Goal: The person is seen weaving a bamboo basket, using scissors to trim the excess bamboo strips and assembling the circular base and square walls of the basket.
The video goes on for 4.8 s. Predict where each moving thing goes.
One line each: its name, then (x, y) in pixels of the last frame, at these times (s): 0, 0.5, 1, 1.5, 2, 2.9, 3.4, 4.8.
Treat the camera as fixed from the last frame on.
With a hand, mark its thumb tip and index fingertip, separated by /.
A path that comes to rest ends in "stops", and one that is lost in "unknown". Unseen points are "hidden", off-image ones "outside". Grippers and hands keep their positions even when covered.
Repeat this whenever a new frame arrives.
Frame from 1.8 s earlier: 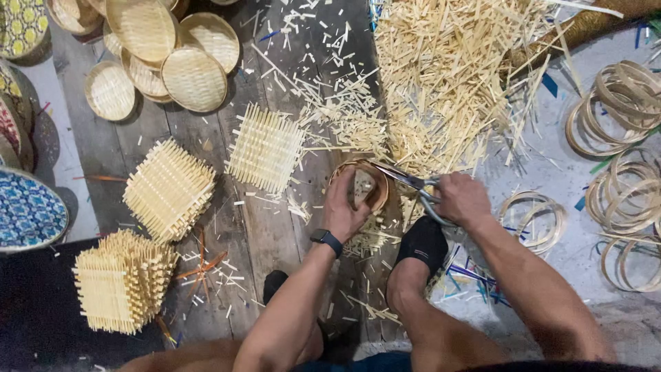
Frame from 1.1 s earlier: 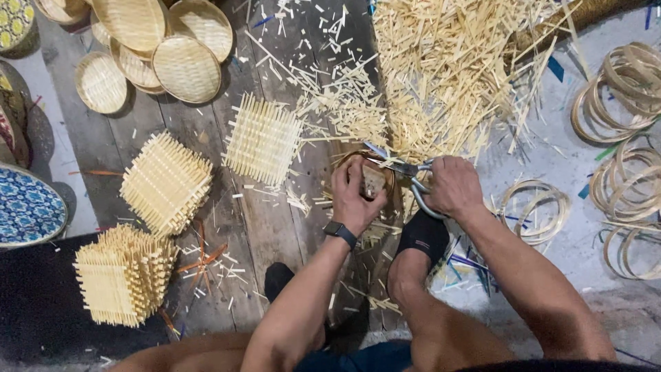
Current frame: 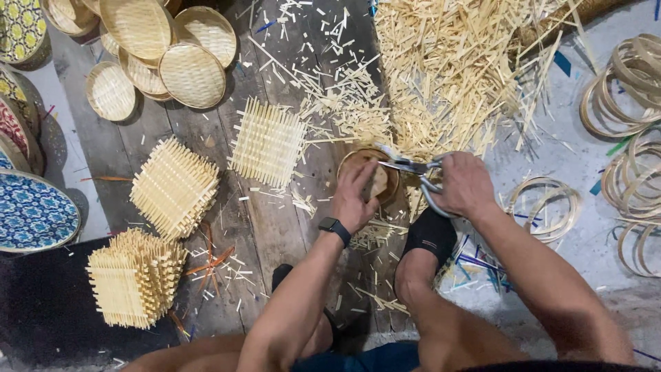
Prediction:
large metal scissors: (417, 168) (413, 164) (418, 167) (419, 170) (479, 134) stops
round wooden mold with block handle: (371, 178) (367, 175) (369, 177) (372, 184) (373, 188) (373, 188) (373, 188) (394, 209)
small round woven bamboo basket: (369, 179) (366, 176) (366, 179) (368, 185) (375, 195) (373, 185) (374, 177) (338, 178)
left hand: (372, 199)/(367, 155) (381, 191)/(379, 164) (372, 203)/(383, 181) (365, 213)/(381, 194) (366, 167)/(368, 164) (353, 188)/(357, 189) (352, 181)/(348, 166) (331, 148)/(334, 148)
right hand: (425, 183)/(446, 164) (433, 179)/(448, 169) (443, 181)/(451, 171) (439, 184)/(449, 172) (422, 186)/(436, 173) (399, 187)/(401, 193) (409, 184)/(407, 187) (416, 198)/(418, 183)

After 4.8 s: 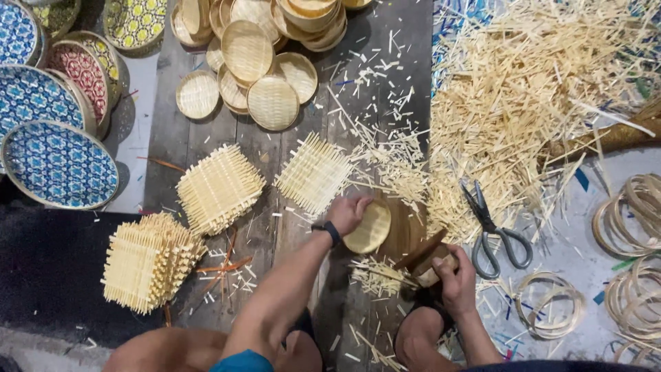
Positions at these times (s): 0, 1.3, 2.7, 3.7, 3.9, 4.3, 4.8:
round wooden mold with block handle: (429, 258) (391, 232) hidden hidden hidden hidden hidden
woven bamboo mat: (314, 175) (319, 168) (394, 222) (418, 227) stops
thin bamboo ring: hidden hidden hidden (474, 275) (453, 279) (449, 269) (441, 265)
left hand: (368, 198)/(369, 200) (326, 205)/(311, 175) (364, 218)/(356, 211) (445, 219)/(452, 227) (438, 231)/(438, 245) (432, 216)/(439, 235) (416, 214)/(415, 232)
right hand: (438, 261)/(441, 249) (420, 247)/(414, 248) (444, 238)/(455, 231) (534, 276)/(529, 267) (505, 263)/(491, 277) (499, 249)/(492, 270) (486, 241)/(481, 256)

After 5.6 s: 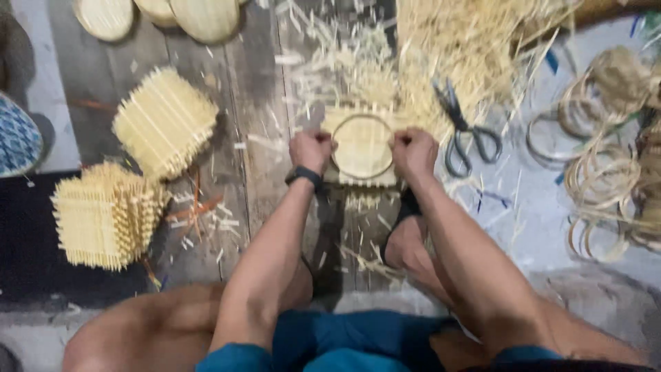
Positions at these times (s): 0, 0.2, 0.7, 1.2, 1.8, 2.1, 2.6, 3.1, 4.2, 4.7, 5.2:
large metal scissors: (461, 126) (461, 126) (461, 126) (461, 126) (461, 126) (461, 126) (461, 126) (461, 126) (474, 169) (442, 188) (432, 169)
woven bamboo mat: (362, 146) (362, 146) (362, 146) (361, 152) (363, 152) (361, 161) (350, 158) (373, 149) (372, 157) (375, 155) (377, 162)
thin bamboo ring: (362, 147) (360, 146) (361, 149) (359, 155) (361, 160) (361, 162) (350, 158) (373, 149) (372, 157) (375, 155) (377, 162)
left hand: (333, 140)/(328, 135) (329, 142)/(327, 135) (331, 144)/(325, 138) (355, 124)/(357, 112) (355, 114)/(354, 110) (358, 119)/(361, 116) (320, 109)/(318, 118) (361, 134)/(354, 135) (363, 169)/(384, 137) (384, 172)/(378, 130) (398, 179)/(370, 136)
right hand: (392, 140)/(397, 136) (390, 139)/(393, 135) (389, 144)/(394, 141) (385, 149)/(390, 144) (360, 169)/(363, 185) (379, 135)/(386, 135) (432, 117)/(426, 132) outside (442, 192)/(455, 190) (414, 203)/(423, 213) (436, 182)/(450, 172)

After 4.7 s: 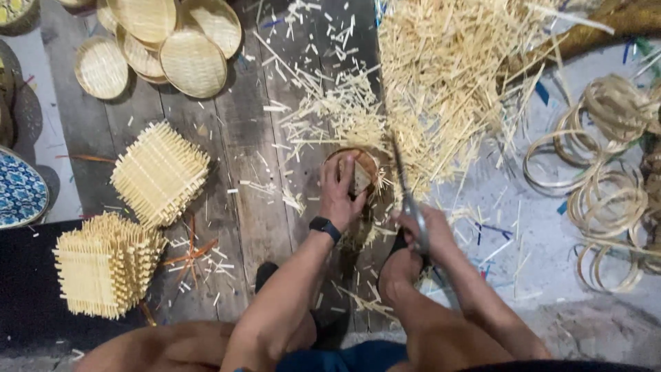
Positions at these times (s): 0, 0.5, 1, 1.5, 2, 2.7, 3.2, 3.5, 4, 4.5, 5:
large metal scissors: (410, 207) (408, 188) (416, 186) (409, 183) (406, 181) (412, 183) (419, 187) (412, 185) (424, 174) (424, 183) (430, 178)
round wooden mold with block handle: (353, 174) (375, 179) (390, 171) (394, 175) (392, 177) (391, 176) (386, 173) (380, 175) (414, 170) (382, 171) (368, 171)
woven bamboo mat: (353, 176) (356, 182) (354, 181) (355, 186) (356, 186) (357, 187) (361, 185) (359, 184) (376, 176) (367, 178) (367, 180)
thin bamboo ring: (353, 176) (356, 182) (354, 181) (355, 186) (356, 186) (357, 187) (361, 185) (359, 184) (376, 176) (367, 178) (367, 180)
left hand: (365, 191)/(350, 154) (376, 198)/(346, 159) (368, 198)/(346, 160) (360, 199)/(363, 169) (356, 199)/(377, 181) (370, 205)/(352, 165) (369, 201)/(355, 164) (363, 204)/(356, 161) (381, 189)/(370, 152) (373, 192)/(367, 153) (377, 203)/(379, 171)
right hand: (391, 220)/(402, 230) (420, 199)/(434, 189) (423, 199)/(439, 194) (412, 199)/(434, 183) (411, 198)/(434, 182) (424, 200)/(435, 188) (426, 208)/(447, 190) (417, 198)/(441, 187) (430, 194)/(449, 186) (437, 199)/(448, 192) (432, 195)/(451, 184)

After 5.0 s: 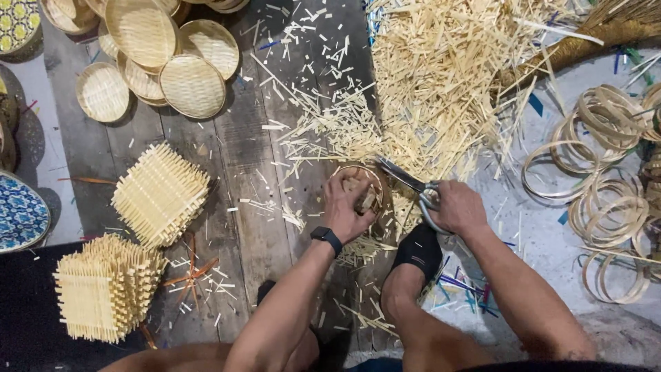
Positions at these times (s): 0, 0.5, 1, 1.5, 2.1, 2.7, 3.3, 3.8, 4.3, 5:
large metal scissors: (420, 188) (450, 170) (459, 167) stops
round wooden mold with block handle: (359, 191) (366, 203) (366, 203) (366, 203) (364, 231) (382, 224) (358, 213) (359, 205) (360, 197) (340, 202)
woven bamboo mat: (357, 191) (358, 191) (369, 204) (362, 180) (374, 193) (319, 186) hidden hidden hidden hidden
thin bamboo ring: (357, 191) (358, 191) (369, 204) (362, 180) (374, 193) (319, 186) hidden hidden hidden hidden
woven bamboo mat: hidden hidden hidden hidden (143, 197) (143, 197) (143, 197) (143, 197) (168, 184) (201, 156)
left hand: (369, 214)/(369, 181) (344, 167)/(335, 158) (362, 174)/(361, 170) (347, 199)/(345, 198) (358, 181)/(362, 173) (303, 157)/(306, 163) (358, 187)/(366, 196) (232, 172)/(222, 157) (184, 187)/(176, 176) (246, 178)/(250, 172)
right hand: (423, 204)/(441, 192) (444, 191)/(473, 174) (392, 193)/(393, 194) (387, 198)/(385, 200) (369, 210)/(388, 197) (412, 204)/(411, 191) (396, 197)/(385, 183) (376, 193)/(381, 191) (401, 199)/(392, 203) (399, 191)/(377, 194)

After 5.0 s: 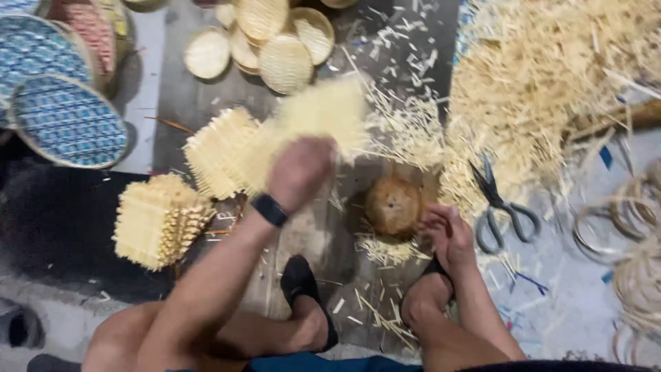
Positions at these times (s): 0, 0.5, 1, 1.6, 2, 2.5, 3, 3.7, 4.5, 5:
woven bamboo mat: (323, 116) (395, 199) (415, 190) (430, 227) stops
woven bamboo mat: (268, 155) (293, 160) stops
thin bamboo ring: hidden hidden hidden hidden (606, 294) outside (540, 314) (432, 286) (447, 232) (426, 209)
left hand: (327, 154)/(333, 151) (366, 194)/(361, 192) (377, 187)/(365, 173) (385, 153)/(371, 129) (569, 237)/(586, 233) (501, 215)/(510, 221) (530, 259)/(546, 251) (407, 173)/(416, 215) (433, 176)/(423, 186) (396, 193)/(395, 190)
right hand: (456, 210)/(432, 208) (420, 207)/(424, 205) (552, 201)/(577, 195) (645, 296)/(646, 294) outside outside (613, 302)/(637, 292) (410, 225)/(413, 224) (512, 197)/(519, 232) (459, 211)/(463, 208)

